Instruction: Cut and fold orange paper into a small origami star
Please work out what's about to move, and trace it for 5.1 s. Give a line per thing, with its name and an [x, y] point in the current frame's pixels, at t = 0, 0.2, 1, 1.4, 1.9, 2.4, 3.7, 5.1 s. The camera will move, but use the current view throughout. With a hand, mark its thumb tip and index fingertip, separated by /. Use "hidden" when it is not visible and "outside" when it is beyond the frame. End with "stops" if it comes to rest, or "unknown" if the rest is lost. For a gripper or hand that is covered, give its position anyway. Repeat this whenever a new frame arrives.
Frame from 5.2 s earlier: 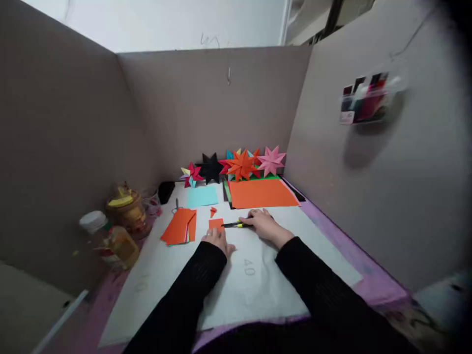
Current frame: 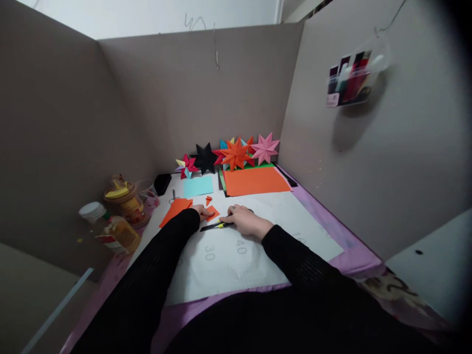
yellow and black utility knife: [223, 224] [231, 216] [256, 201] stops
right hand: [234, 221]/[219, 217] [240, 215]/[227, 210] [221, 217]/[217, 205] [235, 200]/[235, 192] [219, 216]/[220, 204] [227, 206]/[226, 203] [222, 212]/[222, 206] [233, 213]/[232, 206]

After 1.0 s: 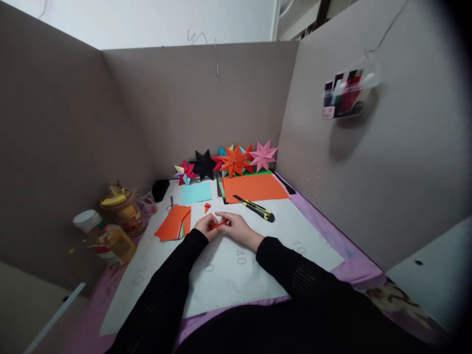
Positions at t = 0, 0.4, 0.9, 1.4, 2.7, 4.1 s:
left hand: [217, 228]/[214, 225] [209, 221]/[202, 212] [215, 223]/[211, 218] [215, 220]/[206, 214] [214, 225]/[212, 217] [208, 222]/[204, 230]
right hand: [221, 225]/[217, 213] [235, 208]/[235, 199] [219, 224]/[220, 212] [227, 214]/[226, 211] [222, 220]/[222, 214] [233, 221]/[232, 214]

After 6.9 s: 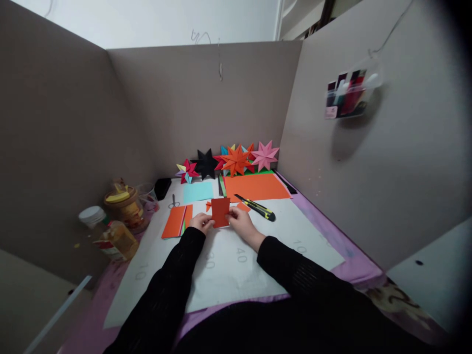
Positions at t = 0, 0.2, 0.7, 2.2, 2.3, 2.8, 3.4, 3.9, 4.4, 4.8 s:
orange paper strip: [221, 207] [219, 207] [216, 204] [220, 208] [221, 208] [221, 223] [219, 229] [217, 226] [216, 228] [211, 222]
left hand: [214, 221]/[214, 219] [212, 222]/[213, 222] [214, 224]/[212, 227] [218, 219]/[216, 219] [217, 219]/[216, 218] [213, 215]/[213, 215] [217, 216]/[214, 214] [217, 215]/[215, 217] [212, 213]/[213, 217] [205, 209]/[205, 211]

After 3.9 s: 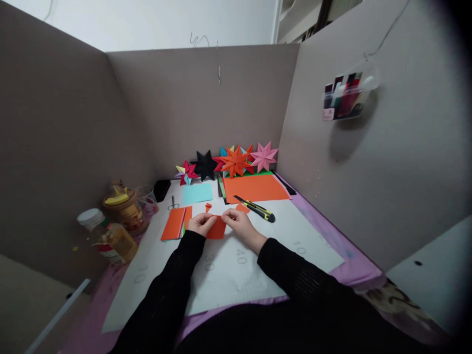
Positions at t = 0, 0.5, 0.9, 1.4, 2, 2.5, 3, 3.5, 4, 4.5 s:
orange paper strip: [217, 228] [216, 230] [210, 225] [215, 219] [218, 216] [220, 218] [213, 219] [220, 215] [218, 214] [211, 208]
left hand: [216, 217]/[215, 219] [212, 215]/[212, 219] [205, 211]/[204, 213] [213, 215]/[213, 216] [219, 220]/[214, 223] [209, 212]/[215, 217] [212, 217]/[205, 212] [222, 226]/[219, 228] [220, 223]/[218, 228] [215, 219]/[213, 224]

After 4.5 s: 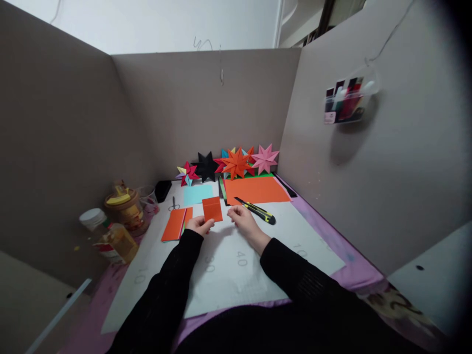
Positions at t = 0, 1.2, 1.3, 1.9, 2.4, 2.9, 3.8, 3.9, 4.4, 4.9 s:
orange paper strip: [212, 209] [223, 225] [223, 227] [221, 231] [220, 231] [221, 235] [220, 228] stops
right hand: [228, 211]/[228, 214] [226, 220]/[221, 219] [226, 221]/[222, 218] [229, 219]/[226, 222] [225, 223]/[225, 225] [223, 226]/[222, 230] [223, 222]/[225, 226] [223, 223]/[225, 226] [227, 215]/[228, 220] [228, 217]/[224, 221]

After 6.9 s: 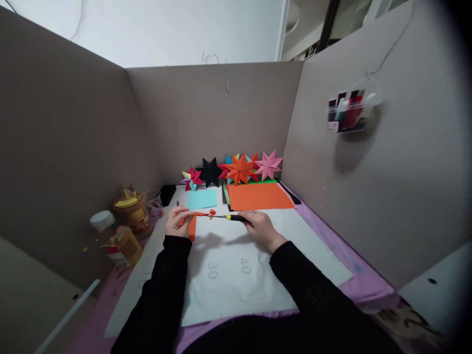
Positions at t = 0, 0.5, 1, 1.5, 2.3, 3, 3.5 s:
yellow and black utility knife: [233, 217] [233, 220] [233, 236] [233, 236] [234, 235] [234, 239] [234, 241]
orange paper strip: [196, 214] [203, 220] [210, 236] stops
left hand: [192, 214]/[193, 214] [199, 217]/[201, 218] [209, 229]/[208, 229] [215, 233]/[213, 232] [214, 235]/[217, 231] [215, 234]/[216, 231] [216, 236]/[213, 236]
right hand: [245, 221]/[238, 215] [244, 224]/[237, 218] [238, 241]/[230, 231] [238, 238]/[229, 228] [238, 235]/[229, 227] [239, 239]/[233, 234] [239, 242]/[234, 238]

